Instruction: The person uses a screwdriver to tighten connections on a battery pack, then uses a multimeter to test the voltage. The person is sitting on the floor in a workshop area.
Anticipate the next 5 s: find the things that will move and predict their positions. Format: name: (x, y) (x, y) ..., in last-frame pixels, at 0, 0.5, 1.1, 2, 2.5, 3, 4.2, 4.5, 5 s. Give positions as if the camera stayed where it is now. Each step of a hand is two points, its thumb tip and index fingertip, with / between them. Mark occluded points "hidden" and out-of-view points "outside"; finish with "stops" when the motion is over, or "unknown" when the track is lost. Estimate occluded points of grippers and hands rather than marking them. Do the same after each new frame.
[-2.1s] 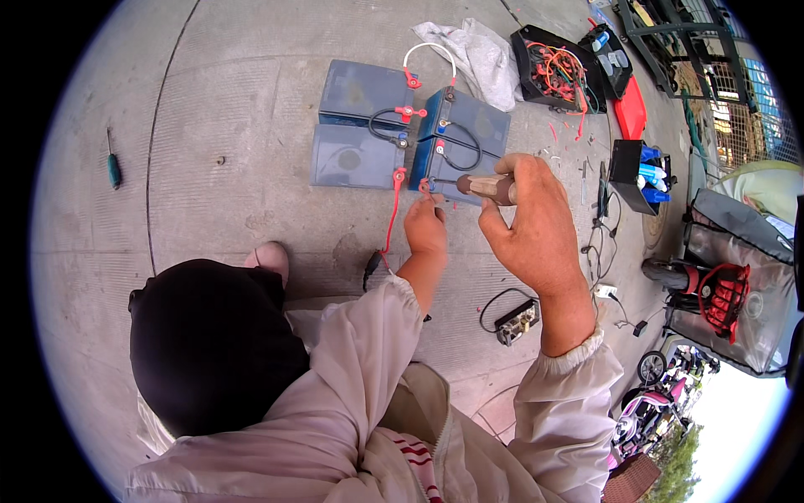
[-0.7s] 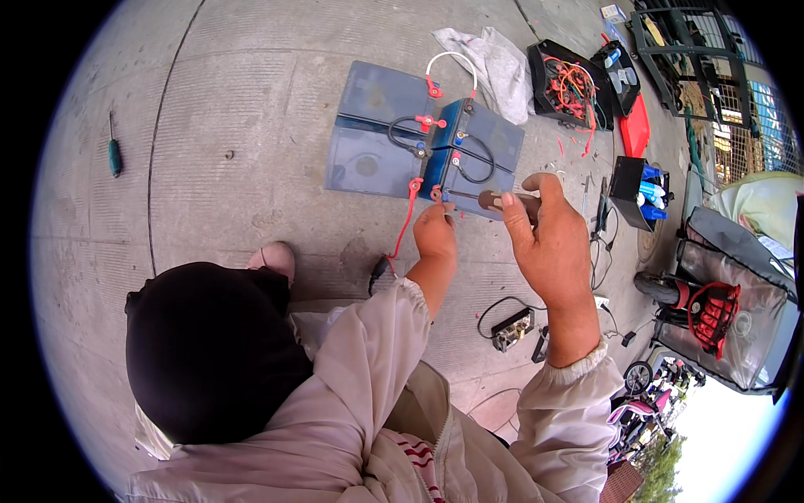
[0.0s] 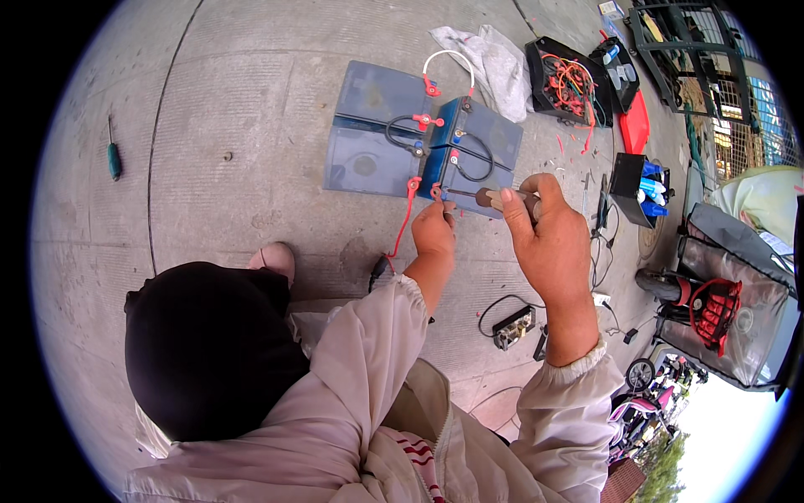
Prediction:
brown-handled screwdriver: (492, 199) (494, 202) (497, 204) (496, 201) (495, 201) (498, 202) (500, 213) (504, 214) (498, 203)
right hand: (511, 212)/(528, 195) (510, 213)/(523, 194) (511, 205)/(530, 191) (513, 221)/(531, 202) (512, 218)/(530, 198) (515, 216)/(531, 193) (519, 233)/(528, 209) (523, 230)/(534, 210) (520, 214)/(532, 196)

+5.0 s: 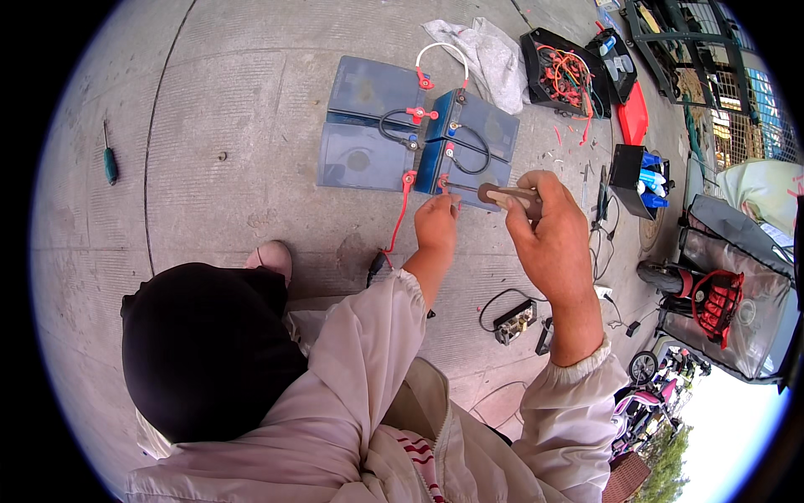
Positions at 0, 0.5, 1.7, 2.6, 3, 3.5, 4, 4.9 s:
right hand: (515, 205)/(527, 187) (508, 204)/(522, 182) (499, 197)/(522, 174) stops

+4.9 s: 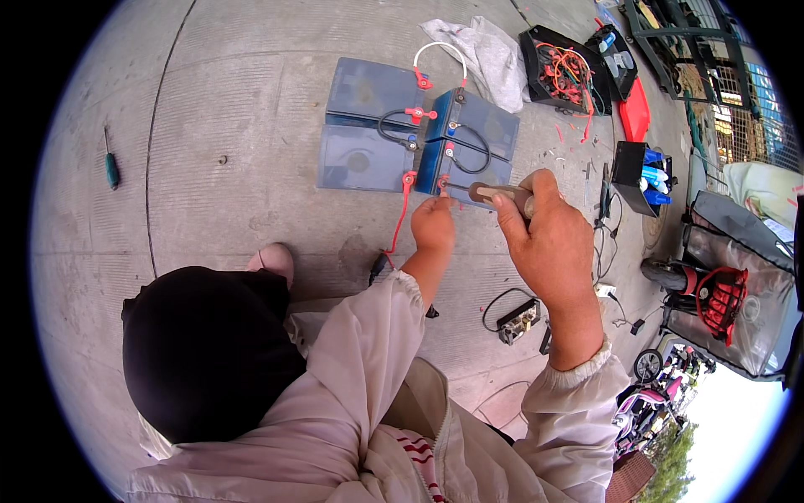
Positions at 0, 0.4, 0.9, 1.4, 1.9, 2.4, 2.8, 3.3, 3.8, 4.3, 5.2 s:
brown-handled screwdriver: (485, 194) (483, 191) (488, 189) (484, 191) (484, 186) (496, 167) (553, 139) (473, 322) (465, 325) stops
black battery lead with red terminal cap: (442, 186) (442, 185) (443, 185) (443, 185) (441, 186) (439, 182) (428, 185) (402, 219) (443, 214) (439, 221) (439, 221)
left hand: (444, 191)/(454, 202) (441, 189)/(451, 202) (443, 190)/(453, 202) (442, 190)/(453, 203) (441, 191)/(453, 203) (443, 185)/(456, 195) (426, 186)/(435, 195) (413, 193)/(411, 191) (447, 225)/(445, 203) (450, 239)/(455, 220) (452, 243)/(459, 223)
right hand: (498, 197)/(531, 198) (502, 198)/(535, 198) (506, 198)/(536, 196) (494, 201)/(519, 190) (492, 187)/(521, 182) (489, 177)/(521, 181) (567, 164)/(587, 173) (463, 347)/(468, 345) (471, 340)/(474, 342) (492, 322)/(517, 340) (489, 323)/(513, 337)

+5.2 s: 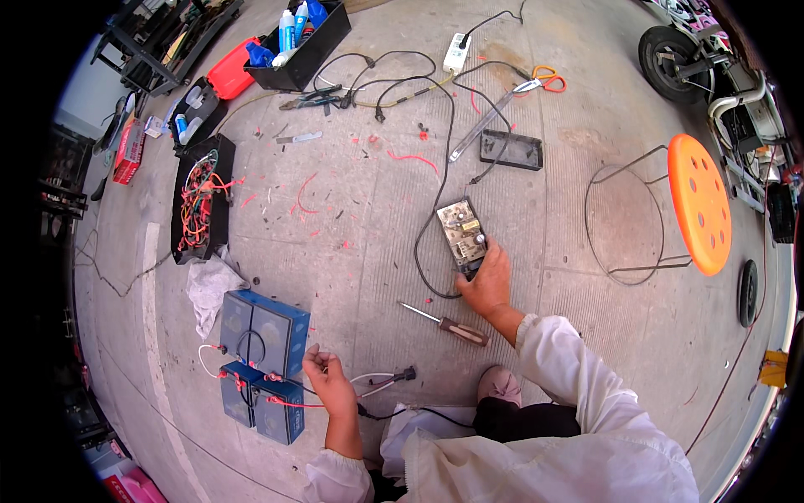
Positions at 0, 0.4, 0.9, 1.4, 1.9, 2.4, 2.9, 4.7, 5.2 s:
open charger with exposed circuit board: (462, 234) (490, 260) (500, 268) (500, 268) (500, 268) (500, 268) (500, 268) hidden hidden
left hand: (332, 356)/(317, 345) (336, 353)/(321, 341) (343, 357)/(330, 344) (334, 382)/(326, 371) (256, 455)/(250, 437) (251, 493)/(259, 486) outside unknown
right hand: (464, 275)/(492, 237) (500, 298)/(519, 257) (522, 202)/(532, 175) (406, 197)/(403, 174) (398, 306)/(383, 294) (420, 447)/(395, 416) (481, 475)/(471, 456) unknown

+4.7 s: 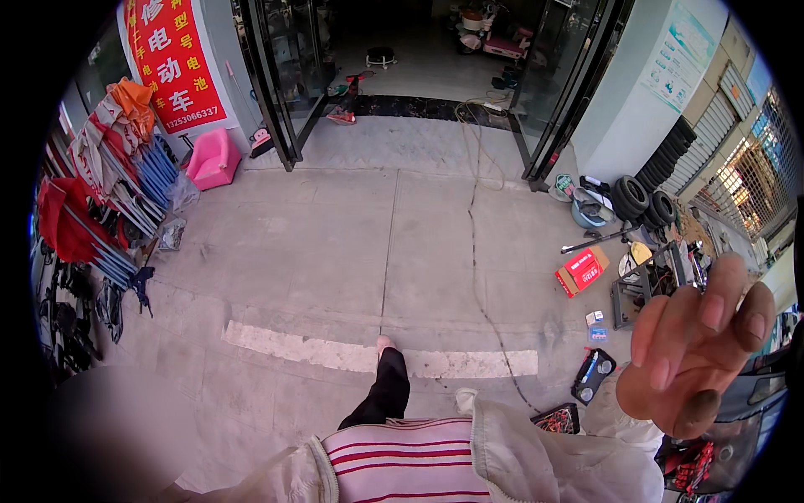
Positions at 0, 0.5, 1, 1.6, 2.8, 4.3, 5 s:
red multimeter with test leads: (342, 117) (342, 117) (342, 117) (342, 117) (342, 117) (417, 13) (460, 1)
right hand: (713, 413)/(735, 327) (503, 30)/(505, 23) (441, 6)/(440, 5) (447, 94)/(448, 97) (387, 54)/(394, 60) (373, 40)/(366, 43) (392, 50)/(390, 59)

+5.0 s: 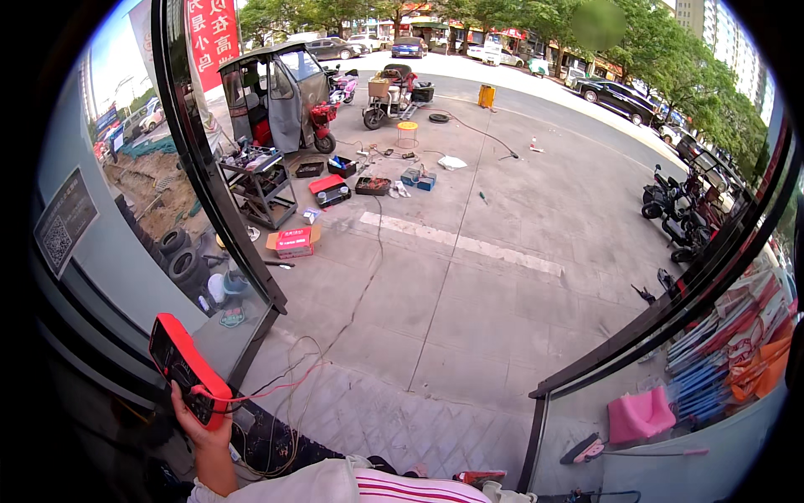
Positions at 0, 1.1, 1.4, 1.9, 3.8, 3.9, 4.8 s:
red multimeter with test leads: (188, 370) (391, 138) (422, 100) (428, 75) hidden hidden (448, 122)
black-cushioned rolling stool with white frame: hidden hidden (517, 182) (505, 162) (424, 141) (432, 146) hidden
left hand: (174, 378)/(190, 369) (382, 147)/(384, 146) (414, 107)/(418, 105) (424, 77)/(419, 76) unknown
right hand: (397, 471)/(406, 453) (479, 208)/(485, 207) (487, 177)/(493, 178) (501, 156)/(507, 158) (429, 130)/(427, 132) (433, 134)/(431, 137) (439, 145)/(432, 148)

